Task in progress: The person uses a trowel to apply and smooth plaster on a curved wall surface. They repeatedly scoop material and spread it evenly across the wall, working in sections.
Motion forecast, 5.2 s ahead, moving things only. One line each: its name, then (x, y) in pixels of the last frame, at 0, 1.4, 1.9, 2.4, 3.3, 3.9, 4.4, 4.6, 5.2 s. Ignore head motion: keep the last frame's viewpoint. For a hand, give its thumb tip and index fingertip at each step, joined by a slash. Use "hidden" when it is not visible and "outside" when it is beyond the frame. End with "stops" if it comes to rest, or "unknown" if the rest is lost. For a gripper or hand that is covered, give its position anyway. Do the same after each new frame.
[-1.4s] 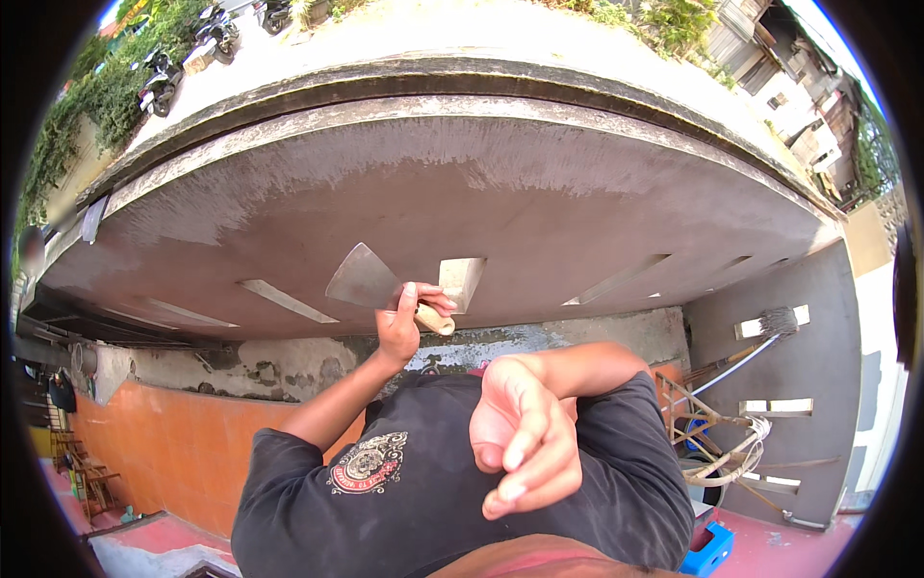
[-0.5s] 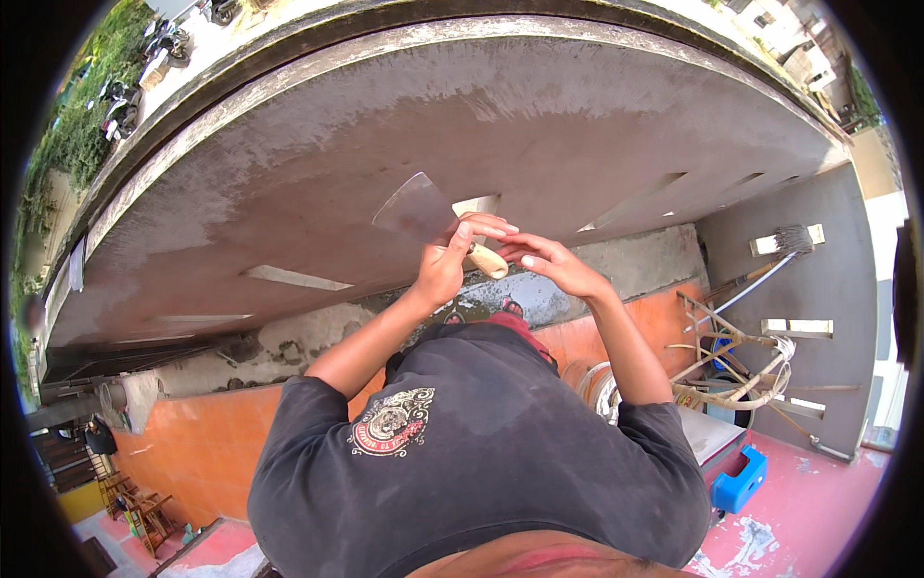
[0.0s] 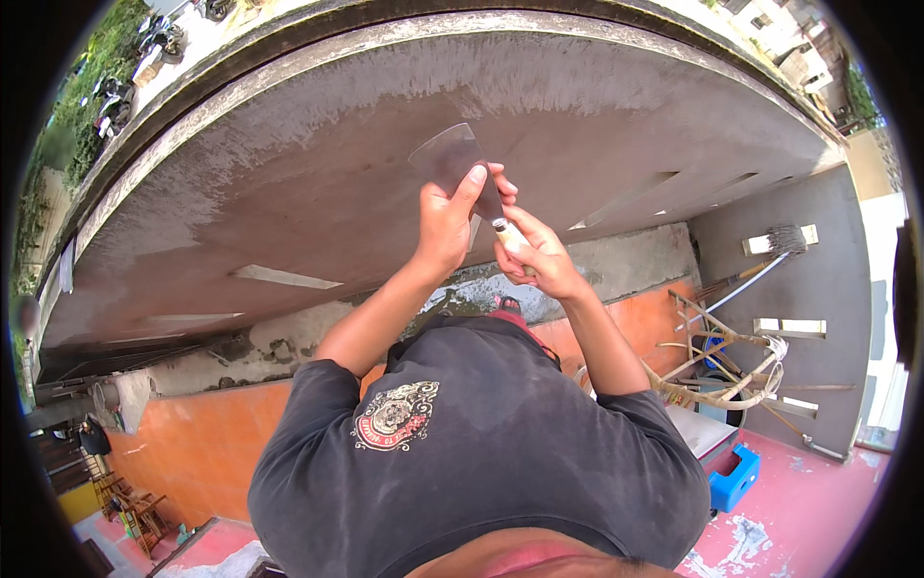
metal scraper with wooden handle: (476, 191) (495, 181) (473, 175) (460, 161) (461, 175) (461, 179) (466, 182) (476, 188) (455, 171)
left hand: (476, 168)/(494, 175) (452, 129)/(460, 136) (440, 127)/(446, 132) (430, 119)/(436, 121) (433, 132)/(434, 131) (433, 137)/(432, 135) (430, 138)/(434, 141) (435, 141)/(438, 146) (408, 121)/(421, 134)
right hand: (513, 243)/(488, 207) (523, 198)/(505, 194) (512, 199)/(494, 195) (505, 196)/(484, 195) (504, 205)/(487, 209) (502, 205)/(487, 207) (501, 207)/(484, 208) (509, 207)/(492, 210) (486, 191)/(470, 194)

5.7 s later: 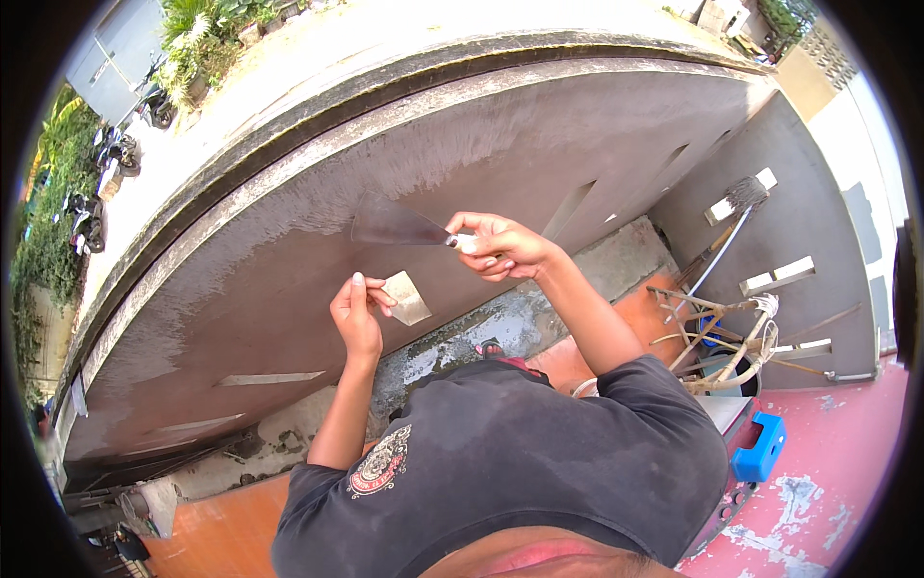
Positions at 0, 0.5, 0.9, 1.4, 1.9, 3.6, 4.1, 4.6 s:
metal scraper with wooden handle: (422, 231) (393, 258) (379, 278) (373, 279) (379, 274) (375, 280) (357, 260) (384, 260)
left hand: (354, 275)/(378, 282) (382, 304)/(388, 303) (365, 292)/(365, 278) (331, 252)/(350, 259) (334, 252)/(351, 260) (321, 245)/(333, 246) (315, 238)/(327, 235) (346, 279)/(334, 270)
right hand: (462, 244)/(447, 237) (428, 280)/(414, 268) (419, 302)/(403, 290) (403, 302)/(394, 294) (412, 276)/(408, 287) (400, 275)/(391, 291) (394, 264)/(394, 281) (418, 282)/(407, 275)

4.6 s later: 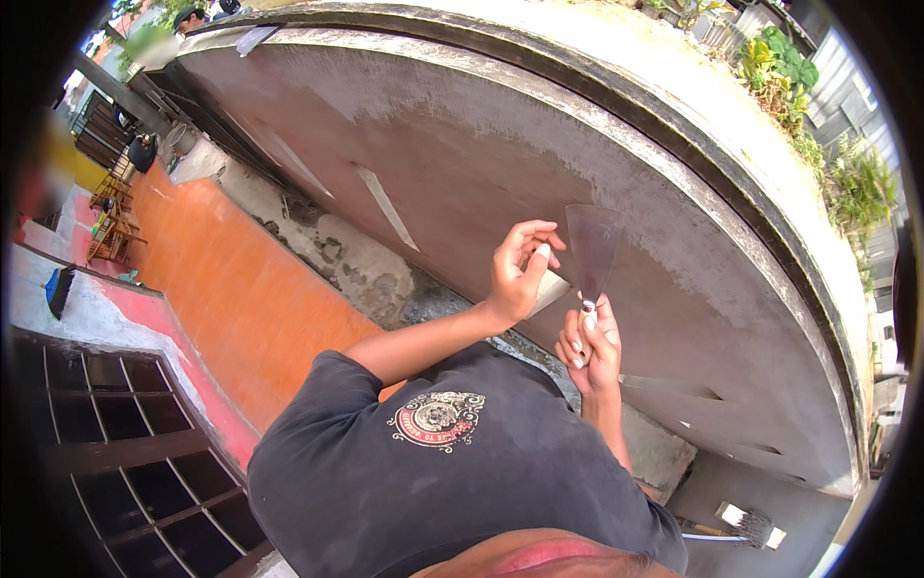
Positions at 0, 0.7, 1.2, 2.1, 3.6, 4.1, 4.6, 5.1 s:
metal scraper with wooden handle: (591, 272) (594, 281) (585, 284) (574, 283) (568, 265) (568, 275) (566, 268) (575, 270)
left hand: (556, 247)/(557, 231) (581, 255)/(596, 247) (579, 257)/(590, 253) (557, 248)/(579, 248) (544, 220)/(570, 222) (548, 234)/(573, 236) (554, 236)/(569, 234) (566, 230)/(579, 228)
right hand: (589, 314)/(587, 299) (595, 316)/(594, 292) (568, 326)/(579, 303) (557, 324)/(565, 297) (556, 305)/(562, 273) (555, 315)/(558, 274) (554, 317)/(554, 273) (562, 319)/(563, 273)

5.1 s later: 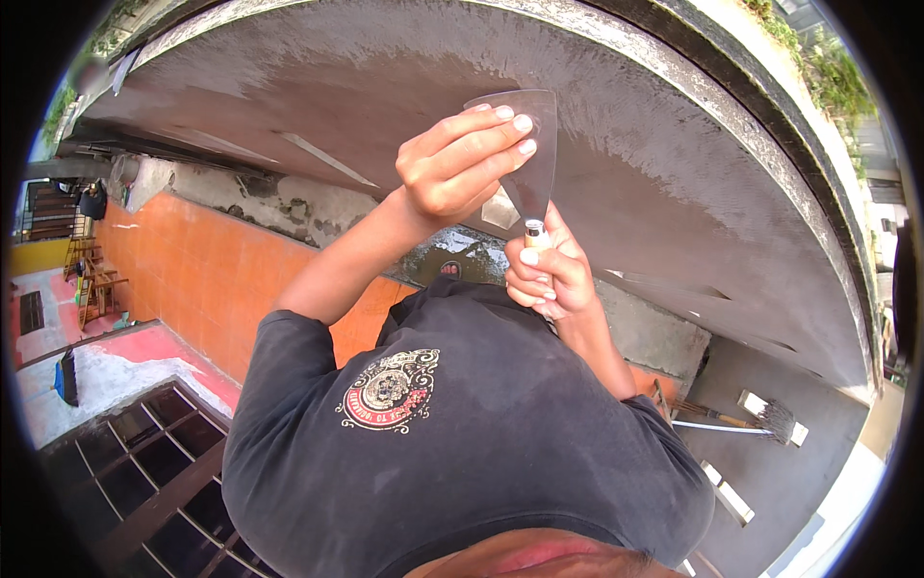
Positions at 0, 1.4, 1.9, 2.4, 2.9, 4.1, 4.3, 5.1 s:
metal scraper with wooden handle: (530, 191) (530, 201) (536, 195) (535, 195) (544, 201) (464, 124) (570, 191) (550, 215)
left hand: (506, 145)/(521, 139) (493, 162)/(529, 159) (494, 145)/(532, 149) (494, 151)/(530, 152) (513, 163)/(541, 160) (467, 213)/(479, 215) (433, 208)/(445, 214) (464, 242)/(472, 246)
right hand: (527, 251)/(518, 194) (523, 256)/(518, 213) (530, 253)/(522, 199) (530, 255)/(515, 192) (539, 260)/(524, 197) (511, 184)/(503, 156) (604, 248)/(592, 219) (567, 248)/(565, 231)

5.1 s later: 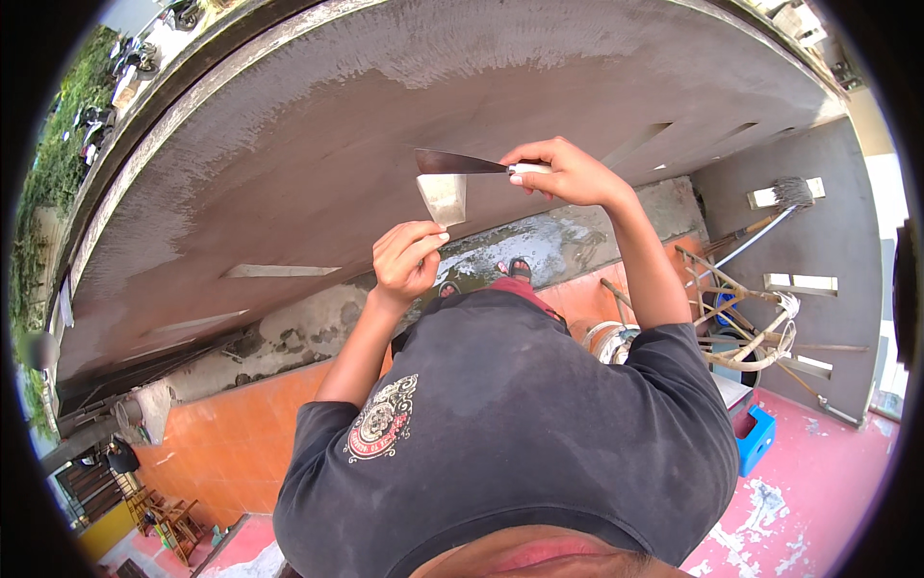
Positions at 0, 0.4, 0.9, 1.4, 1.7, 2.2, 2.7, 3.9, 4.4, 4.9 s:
metal scraper with wooden handle: (481, 166) (562, 149) (633, 90) (627, 85) (499, 131) (530, 148) (457, 166) (432, 160) (449, 171) (439, 164)
left hand: (433, 238)/(441, 235) (543, 189)/(542, 160) (611, 210)/(609, 194) (607, 188)/(602, 172) (598, 202)/(593, 189) (562, 187)/(542, 157) (417, 142)/(437, 137) (372, 120)/(392, 127) (404, 129)/(418, 137) (387, 125)/(405, 135)
right hand: (513, 178)/(502, 170) (597, 171)/(580, 163) (667, 119)/(650, 103) (662, 105)/(636, 85) (543, 136)/(516, 121) (576, 155)/(548, 141) (499, 176)/(475, 171) (466, 172)/(458, 176) (481, 184)/(475, 188) (473, 180)/(465, 181)

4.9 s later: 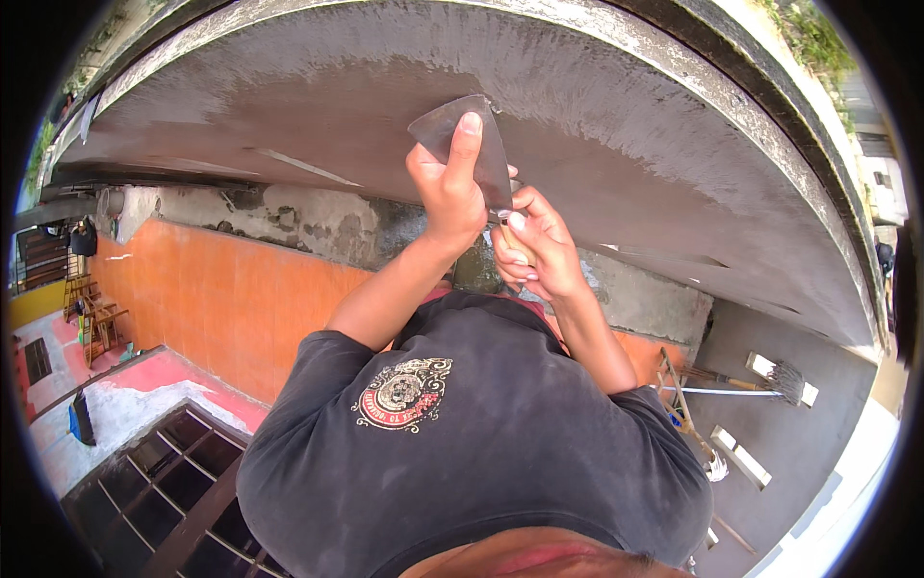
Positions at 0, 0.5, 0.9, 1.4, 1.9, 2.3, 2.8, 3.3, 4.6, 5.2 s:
metal scraper with wooden handle: (492, 184) (499, 189) (486, 174) (490, 183) (486, 184) (472, 164) (492, 189) (497, 188) (484, 178) (478, 191)
left hand: (463, 119)/(477, 137) (471, 117)/(482, 135) (471, 113)/(482, 126) (461, 113)/(473, 126) (464, 99)/(472, 106) (461, 95)/(473, 109) (480, 106)/(488, 116) (487, 123)/(494, 136) (470, 117)/(477, 129) (462, 120)/(471, 131)
right hand: (514, 215)/(507, 211) (520, 216)/(510, 213) (517, 213)/(509, 212) (512, 213)/(501, 209) (504, 208)/(493, 201) (501, 205)/(491, 205) (514, 211)/(498, 210) (517, 219)/(506, 217) (507, 215)/(498, 211) (498, 224)/(490, 225)

